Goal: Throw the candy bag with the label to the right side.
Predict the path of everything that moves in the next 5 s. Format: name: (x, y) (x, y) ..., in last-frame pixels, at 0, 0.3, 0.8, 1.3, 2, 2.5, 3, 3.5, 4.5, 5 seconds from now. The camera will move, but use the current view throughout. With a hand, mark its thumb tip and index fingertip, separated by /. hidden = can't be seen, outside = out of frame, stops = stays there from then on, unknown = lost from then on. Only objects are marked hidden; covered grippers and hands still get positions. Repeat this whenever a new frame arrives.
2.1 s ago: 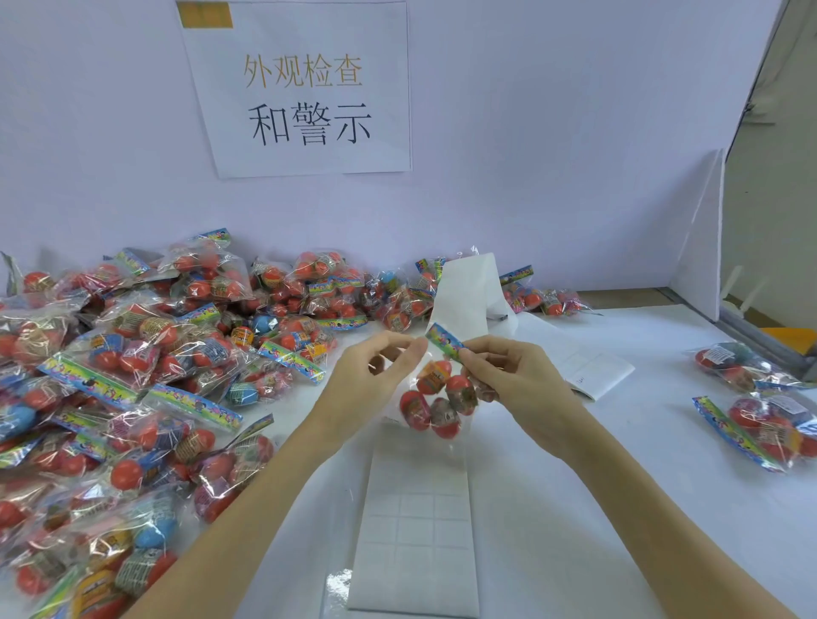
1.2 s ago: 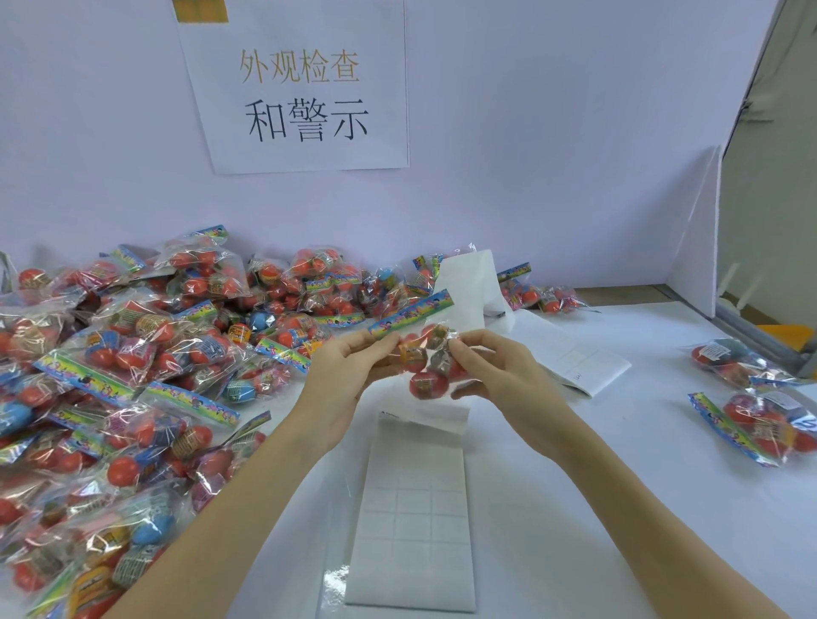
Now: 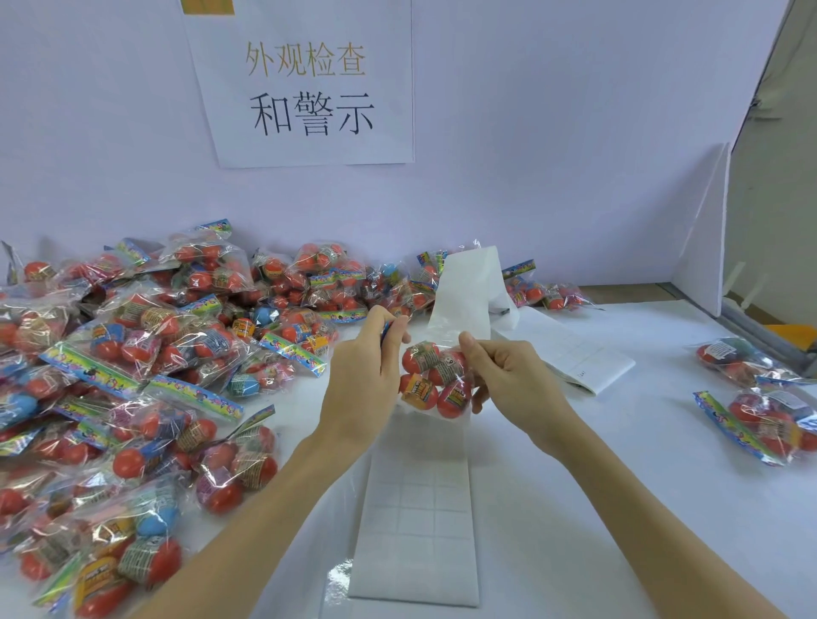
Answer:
clear candy bag with red eggs: (430, 376) (429, 372) (417, 381) (414, 351) (430, 352) (426, 362) (442, 358) (433, 334) (438, 316) (434, 318)
left hand: (396, 319)/(397, 339) (387, 317)/(392, 341) (421, 330)/(422, 335) (388, 310)/(388, 309) (429, 331)/(414, 310) (399, 316)/(400, 341) (402, 318)/(412, 313) (402, 331)/(407, 341) (433, 335)/(427, 291) (409, 329)/(427, 304)
right hand: (463, 333)/(443, 370) (446, 357)/(437, 360) (451, 344)/(434, 340) (478, 316)/(451, 370) (446, 370)/(442, 330) (464, 340)/(444, 344) (472, 334)/(457, 335) (464, 335)/(451, 345) (453, 350)/(459, 317) (459, 326)/(434, 352)

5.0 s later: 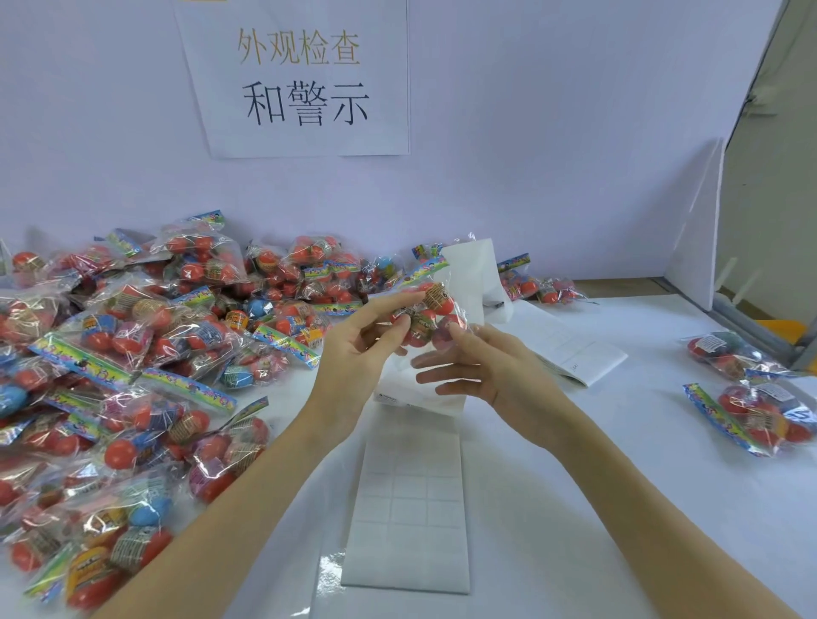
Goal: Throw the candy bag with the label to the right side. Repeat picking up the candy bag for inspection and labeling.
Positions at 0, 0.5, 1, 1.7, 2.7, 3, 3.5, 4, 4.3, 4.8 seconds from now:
clear candy bag with red eggs: (428, 310) (436, 321) (414, 301) (407, 316) (412, 322) (412, 321) (374, 305) (410, 314) stops
long white label backing strip: (416, 419) (416, 419) (416, 419) (425, 393) (424, 393) (423, 393) (426, 413) stops
small white printed sticker: hidden hidden hidden hidden hidden (409, 352) (451, 322) (428, 338) stops
left hand: (403, 321)/(421, 295) (417, 329)/(423, 305) (405, 315)/(410, 316) (410, 356)/(414, 354) (411, 365)/(415, 359) (410, 363)/(408, 365) (374, 336)/(387, 318) (411, 349)/(407, 297) (419, 348)/(407, 294) (400, 336)/(406, 296)
right hand: (452, 318)/(428, 344) (436, 344)/(437, 334) (447, 331)/(444, 331) (443, 359)/(437, 357) (438, 359)/(420, 337) (427, 361)/(418, 344) (464, 324)/(456, 315) (442, 338)/(445, 310) (440, 340)/(446, 316) (441, 341)/(445, 320)

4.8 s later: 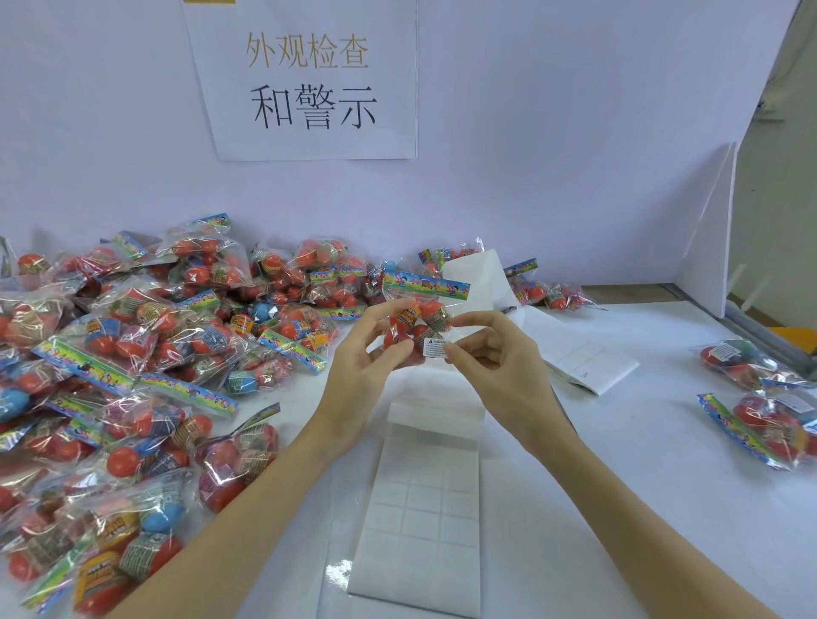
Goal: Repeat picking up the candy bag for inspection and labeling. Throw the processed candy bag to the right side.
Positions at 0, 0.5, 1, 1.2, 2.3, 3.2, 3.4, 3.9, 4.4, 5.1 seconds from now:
clear candy bag with red eggs: (416, 320) (415, 322) (423, 324) (432, 326) (457, 316) hidden hidden hidden hidden hidden
clear candy bag with red eggs, one blue-wrapped: (299, 337) (299, 337) (299, 337) (299, 337) (299, 337) (406, 338) (414, 347) (427, 354) (425, 371) (417, 352)
small white printed sticker: (434, 347) (433, 350) (439, 348) (443, 352) (472, 337) hidden hidden hidden hidden hidden
left hand: (407, 342)/(414, 302) (424, 345)/(410, 301) (427, 344)/(415, 304) (434, 346)/(425, 307) (391, 332)/(385, 315) (395, 312)/(405, 316) (410, 319)/(424, 321) (396, 319)/(405, 337) (394, 322)/(402, 339) (378, 311)/(384, 341)
right hand: (449, 347)/(454, 326) (445, 349)/(450, 326) (458, 332)/(446, 343) (450, 338)/(435, 355) (474, 330)/(462, 332) (462, 334)/(442, 324) (452, 339)/(435, 336) (450, 340)/(447, 343) (461, 336)/(460, 364) (446, 344)/(437, 355)

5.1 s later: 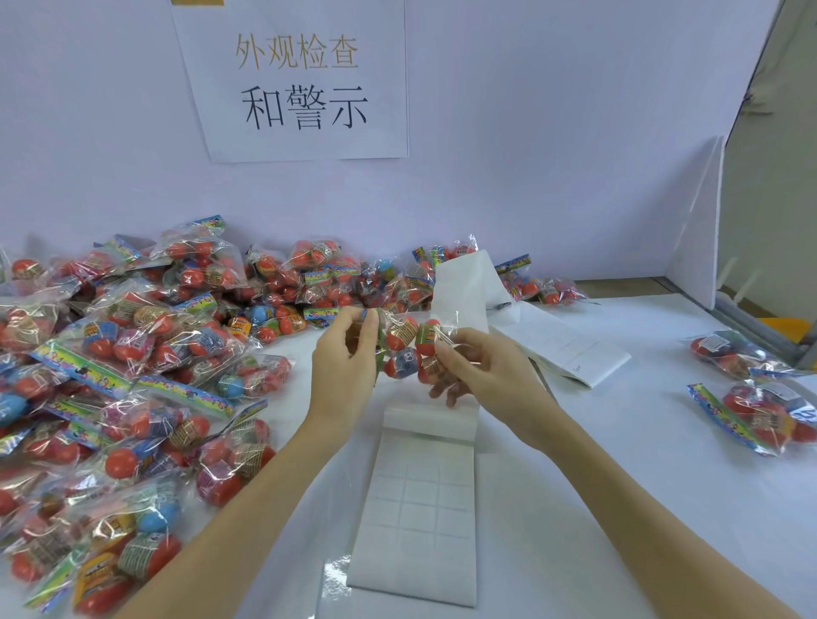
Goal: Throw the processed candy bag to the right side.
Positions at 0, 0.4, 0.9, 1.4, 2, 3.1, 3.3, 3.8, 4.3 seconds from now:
clear candy bag with red eggs, one blue-wrapped: (411, 348) (420, 322) (418, 330) (419, 377) (421, 377) (413, 385) (431, 391) (439, 366) (445, 367)
left hand: (372, 309)/(378, 338) (388, 324)/(396, 344) (382, 323)/(391, 319) (401, 323)/(412, 333) (406, 323)/(412, 332) (407, 321)/(407, 345) (413, 327)/(422, 344) (410, 329)/(413, 333) (405, 330)/(399, 348)
right hand: (440, 340)/(431, 351) (441, 357)/(433, 342) (463, 354)/(442, 349) (452, 343)/(464, 341) (449, 339)/(442, 350) (447, 342)/(441, 360) (455, 340)/(451, 357) (446, 341)/(451, 345) (468, 320)/(452, 339)

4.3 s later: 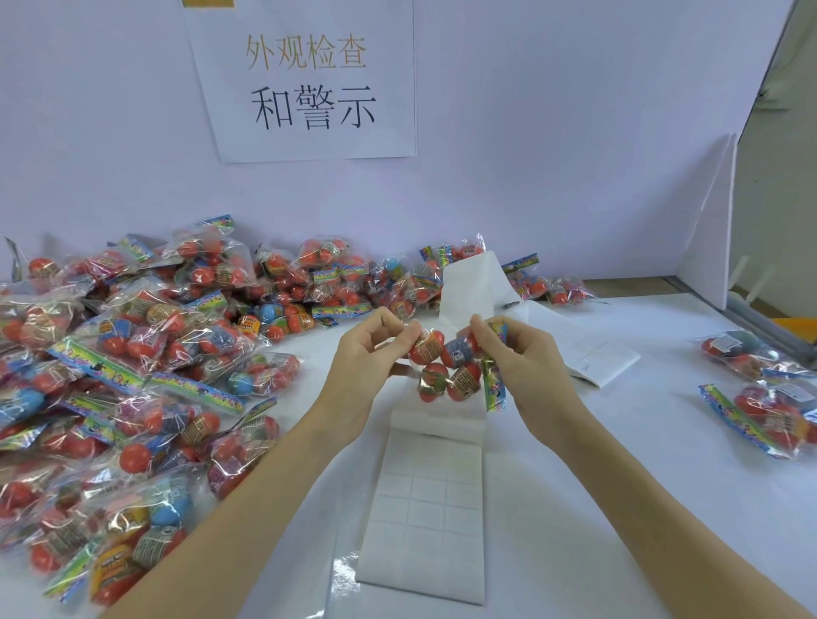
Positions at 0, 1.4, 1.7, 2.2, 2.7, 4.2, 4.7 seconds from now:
clear candy bag with red eggs, one blue-wrapped: (453, 365) (454, 357) (425, 352) (415, 338) (436, 321) (399, 336) (397, 337)
long white label backing strip: (438, 422) (438, 422) (438, 422) (438, 422) (438, 422) (432, 396) (429, 397)
left hand: (413, 328)/(407, 346) (409, 314)/(417, 338) (397, 321)/(406, 328) (387, 315)/(396, 324) (425, 330)/(401, 296) (418, 348)/(422, 361) (416, 348)/(421, 364)
right hand: (476, 319)/(460, 337) (480, 323)/(460, 336) (454, 341)/(437, 353) (451, 337)/(441, 356) (467, 331)/(458, 338) (454, 365)/(437, 344) (454, 367)/(435, 349)

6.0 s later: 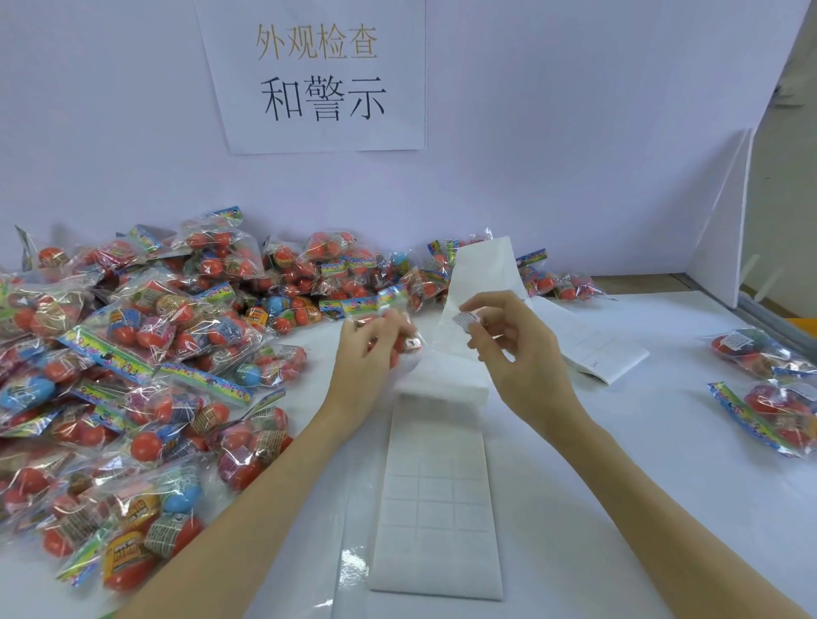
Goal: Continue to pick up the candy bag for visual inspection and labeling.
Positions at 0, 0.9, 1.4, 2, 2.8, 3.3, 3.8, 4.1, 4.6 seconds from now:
clear candy bag with red eggs, one blue-wrapped: (386, 325) (422, 328) (417, 323) (434, 314) (504, 260) hidden hidden hidden hidden
clear candy bag with red, pink and blue eggs: (271, 366) (271, 366) (271, 366) (271, 366) (271, 366) (266, 356) (440, 339) (454, 348) (457, 357)
small white printed sticker: (466, 320) (445, 352) (440, 345) (451, 341) (515, 290) hidden hidden hidden hidden
left hand: (393, 316)/(415, 333) (420, 350)/(442, 307) (433, 340)/(439, 300) (443, 337)/(424, 265) (356, 313)/(341, 304) (325, 342)/(330, 321) (407, 307)/(417, 289) (430, 324)/(428, 310) (430, 328)/(429, 327)
right hand: (474, 325)/(466, 314) (453, 351)/(461, 293) (453, 351)/(465, 307) (462, 331)/(462, 345) (524, 279)/(499, 293) (499, 325)/(482, 287) (456, 332)/(436, 330) (454, 337)/(448, 325) (475, 320)/(479, 334)

